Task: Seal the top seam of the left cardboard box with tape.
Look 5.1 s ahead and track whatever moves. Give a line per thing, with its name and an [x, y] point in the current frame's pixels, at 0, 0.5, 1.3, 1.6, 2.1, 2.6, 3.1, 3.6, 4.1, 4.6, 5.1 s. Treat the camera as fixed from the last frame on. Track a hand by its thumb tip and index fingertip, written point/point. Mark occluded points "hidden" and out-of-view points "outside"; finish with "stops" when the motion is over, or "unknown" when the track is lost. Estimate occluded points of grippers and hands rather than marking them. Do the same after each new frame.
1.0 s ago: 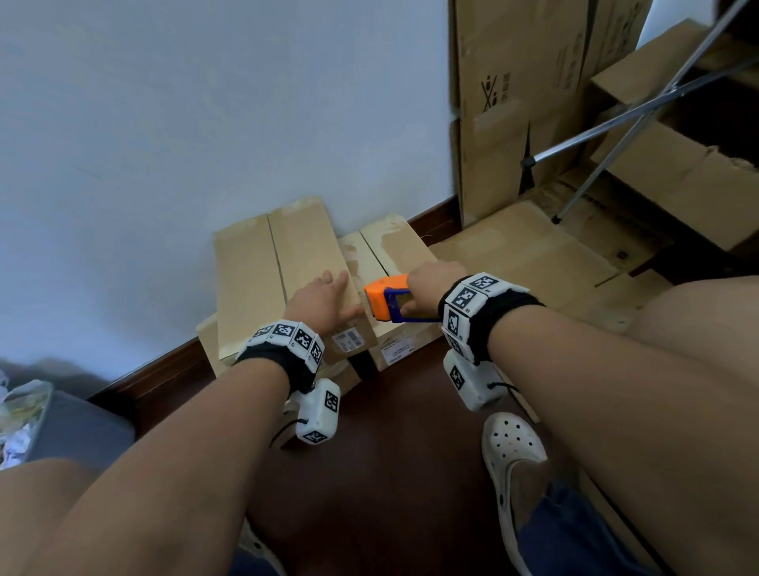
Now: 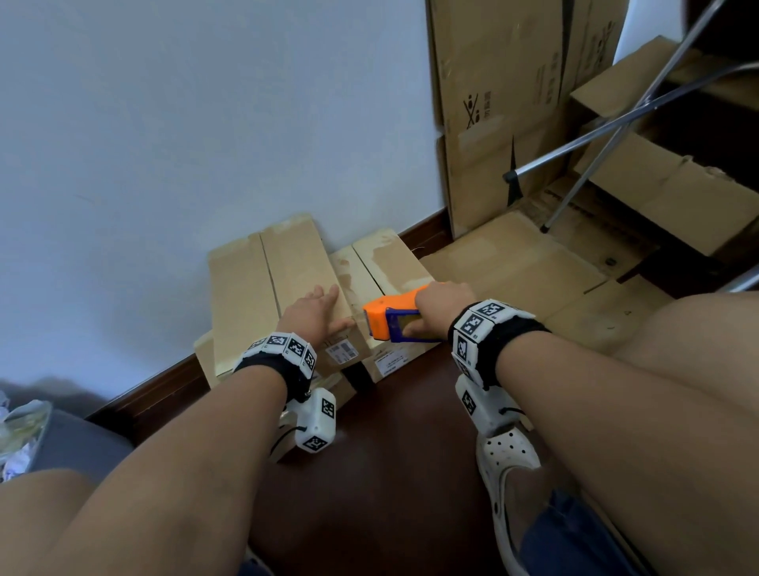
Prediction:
orange and blue tape dispenser: [401, 316] [406, 312] [372, 307] [377, 317] [299, 255] [258, 292] [266, 289] stops
left hand: [354, 320]/[335, 285] [354, 318]/[335, 285] [354, 318]/[336, 284] [355, 325]/[340, 288] [249, 328]/[254, 322] [242, 331]/[247, 328] [301, 347]/[311, 335] [306, 342]/[313, 342] [305, 345]/[310, 335] [305, 344]/[299, 333] [322, 340]/[307, 326]
right hand: [404, 328]/[431, 316] [407, 327]/[432, 316] [379, 300]/[395, 299] [379, 315]/[397, 322] [306, 277]/[315, 249] [261, 287]/[268, 271] [368, 316]/[360, 319] [343, 314]/[355, 312] [331, 334]/[350, 311] [348, 324]/[321, 299] [331, 321]/[348, 295]

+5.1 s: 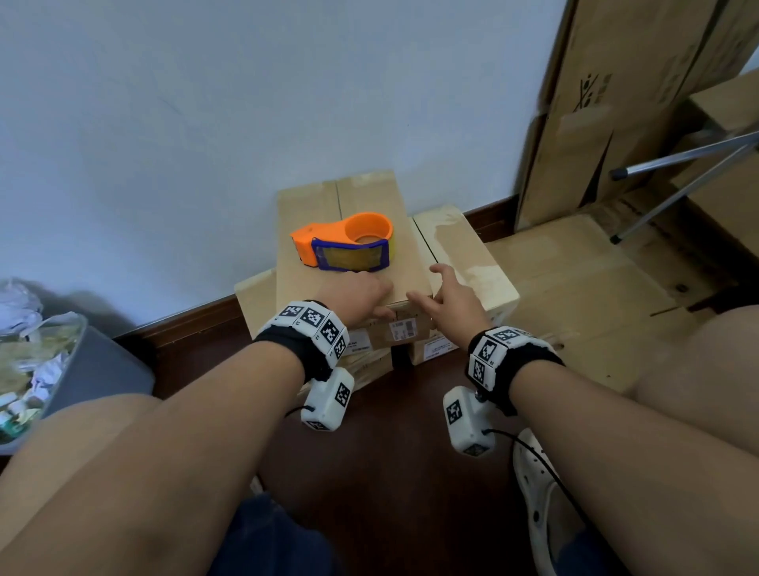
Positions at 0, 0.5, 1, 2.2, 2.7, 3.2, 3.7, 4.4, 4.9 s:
orange and blue tape dispenser: [345, 243] [345, 243] [345, 243] [345, 243] [345, 243] [345, 243] [348, 256] [195, 315] [208, 364]
left hand: [394, 310]/[377, 293] [399, 307]/[374, 299] [337, 316]/[320, 312] [274, 316]/[283, 320] [297, 326]/[280, 301] [315, 315]/[287, 317] [241, 303]/[251, 303] [154, 356]/[165, 357] [155, 385]/[164, 391]
right hand: [409, 292]/[428, 268] [409, 292]/[429, 285] [412, 291]/[435, 287] [406, 286]/[426, 293] [395, 296]/[423, 301] [386, 292]/[425, 273] [363, 264]/[368, 269] [194, 319]/[221, 317] [205, 367]/[214, 361]

